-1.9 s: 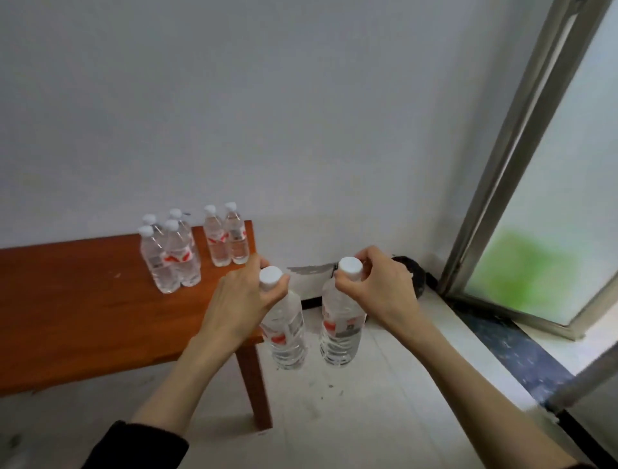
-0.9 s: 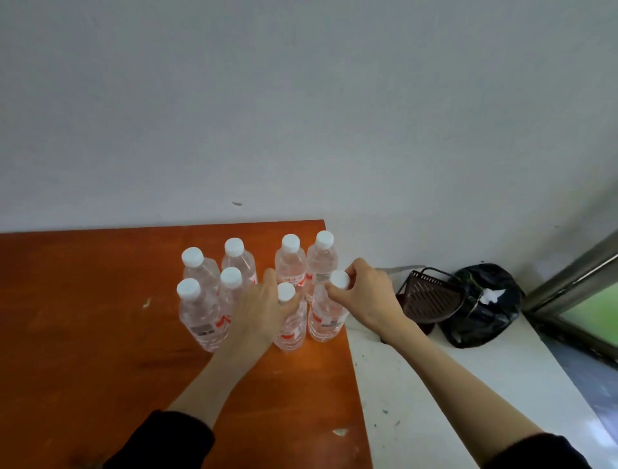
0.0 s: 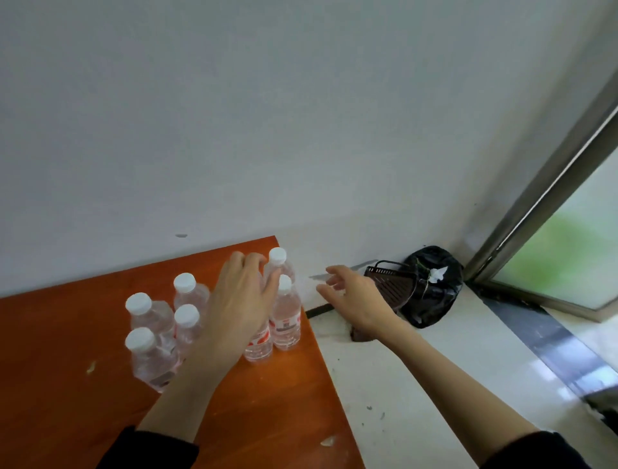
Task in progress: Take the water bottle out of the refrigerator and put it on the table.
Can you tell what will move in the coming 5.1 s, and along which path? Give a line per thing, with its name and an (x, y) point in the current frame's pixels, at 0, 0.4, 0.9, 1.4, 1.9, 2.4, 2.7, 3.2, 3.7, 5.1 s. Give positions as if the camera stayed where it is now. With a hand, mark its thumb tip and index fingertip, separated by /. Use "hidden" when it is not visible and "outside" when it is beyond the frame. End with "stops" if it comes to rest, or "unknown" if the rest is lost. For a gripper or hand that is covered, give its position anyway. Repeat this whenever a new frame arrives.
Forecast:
left hand: (277, 265)/(263, 250) outside unknown
right hand: (316, 282)/(325, 262) outside unknown

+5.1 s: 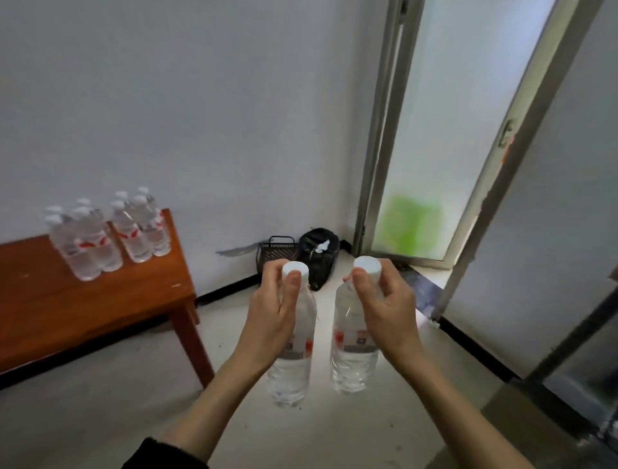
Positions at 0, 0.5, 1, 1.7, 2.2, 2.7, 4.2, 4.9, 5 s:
clear water bottle with red label: (293, 340) (125, 290) (78, 249) (67, 250) (71, 259) stops
clear water bottle with red label: (354, 331) (181, 274) (122, 238) (102, 248) stops
left hand: (297, 275)/(300, 264) (105, 234)/(118, 233) (61, 206)/(66, 206) (51, 216)/(60, 223) (64, 216)/(63, 206) (200, 184)/(219, 159) outside outside/(615, 422) outside
right hand: (356, 272)/(353, 274) (159, 226)/(165, 229) (98, 201)/(104, 198) (82, 222)/(90, 221) (79, 213)/(97, 204) (219, 190)/(244, 163) outside outside outside

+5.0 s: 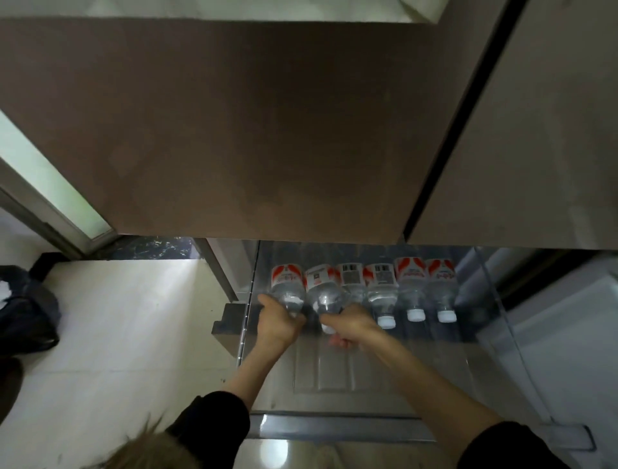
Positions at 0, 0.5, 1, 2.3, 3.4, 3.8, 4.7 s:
clear water bottle with red label: (288, 285) (278, 314) (277, 320) hidden hidden hidden hidden
clear water bottle with red label: (324, 289) (325, 332) (319, 343) hidden hidden hidden hidden
left hand: (305, 314)/(273, 298) (280, 258)/(265, 260) (274, 284)/(274, 268) unknown
right hand: (319, 314)/(326, 323) (331, 285)/(347, 281) (309, 310)/(315, 289) unknown

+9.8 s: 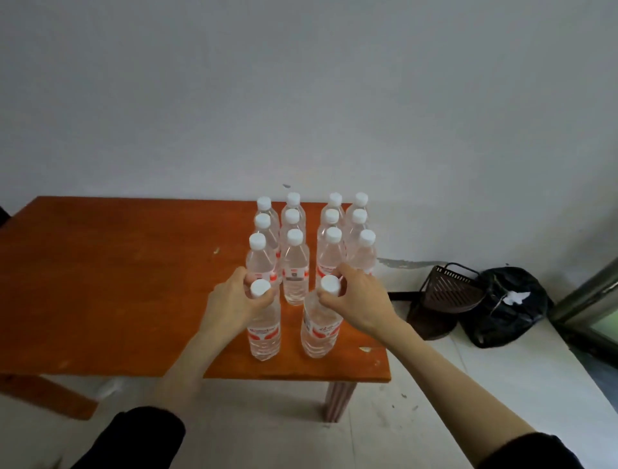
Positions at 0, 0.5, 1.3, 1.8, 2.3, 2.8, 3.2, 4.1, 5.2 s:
clear water bottle with red label: (264, 324) (262, 298) stops
clear water bottle with red label: (322, 320) (295, 297) (284, 278) stops
left hand: (276, 285)/(258, 285) (270, 263)/(254, 261) (464, 289)/(455, 240) unknown
right hand: (315, 290)/(327, 278) (282, 265)/(296, 259) (526, 328)/(566, 276) unknown

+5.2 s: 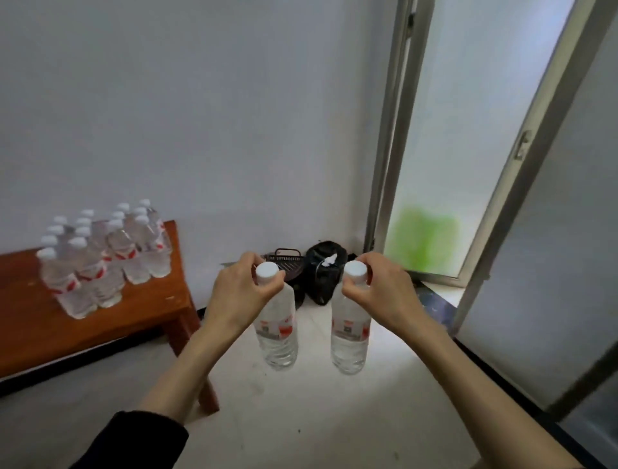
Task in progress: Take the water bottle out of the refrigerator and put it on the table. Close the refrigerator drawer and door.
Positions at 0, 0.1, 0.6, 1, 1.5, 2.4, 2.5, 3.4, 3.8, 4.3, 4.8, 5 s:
clear water bottle with red label: (276, 321) (238, 303) (133, 264) (115, 246) (119, 244) hidden hidden hidden hidden hidden hidden hidden
clear water bottle with red label: (351, 323) (311, 299) (184, 244) (146, 239) (138, 236) hidden hidden hidden hidden hidden hidden hidden
left hand: (284, 268)/(266, 269) (247, 262)/(231, 262) (131, 236)/(118, 239) (123, 232)/(111, 232) (124, 229)/(112, 232) (202, 222)/(215, 199) (223, 233)/(240, 206) outside outside outside outside outside
right hand: (342, 276)/(351, 264) (303, 262)/(310, 252) (175, 224)/(180, 216) (143, 230)/(148, 224) (133, 229)/(135, 222) (224, 232)/(247, 204) (247, 247)/(276, 218) outside outside outside outside outside

